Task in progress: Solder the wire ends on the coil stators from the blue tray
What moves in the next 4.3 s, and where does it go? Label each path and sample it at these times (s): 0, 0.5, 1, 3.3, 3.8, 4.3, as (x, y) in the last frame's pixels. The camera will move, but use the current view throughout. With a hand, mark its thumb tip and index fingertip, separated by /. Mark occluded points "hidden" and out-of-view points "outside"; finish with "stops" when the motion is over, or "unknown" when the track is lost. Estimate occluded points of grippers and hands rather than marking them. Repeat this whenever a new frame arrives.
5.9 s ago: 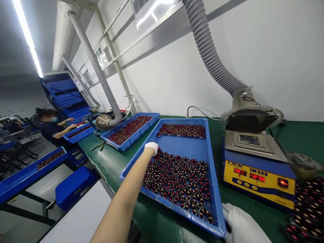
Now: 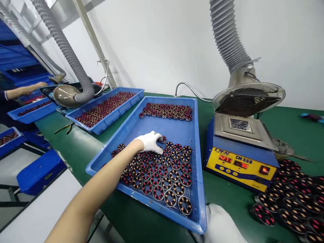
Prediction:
bunch of round coil stators: (161, 140) (161, 141) (159, 139) (268, 232) hidden hidden
round coil stator: hidden hidden hidden hidden (232, 215) (221, 199)
left hand: (164, 154)/(161, 139) (161, 148)/(163, 138) (163, 148)/(162, 135) outside/(263, 220) (219, 197)/(221, 195) (228, 173)/(232, 171)

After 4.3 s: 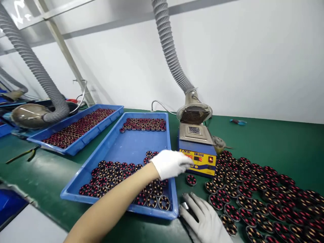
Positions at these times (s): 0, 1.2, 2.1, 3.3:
bunch of round coil stators: hidden (157, 153) (148, 147) (139, 144)
bunch of round coil stators: hidden (161, 161) (153, 149) (151, 144)
left hand: (188, 166)/(192, 165) (151, 160)/(158, 149) (154, 152)/(152, 144) (144, 144)/(137, 140)
right hand: (193, 216)/(182, 206) (160, 160)/(161, 161) (151, 150)/(153, 146) (149, 146)/(153, 140)

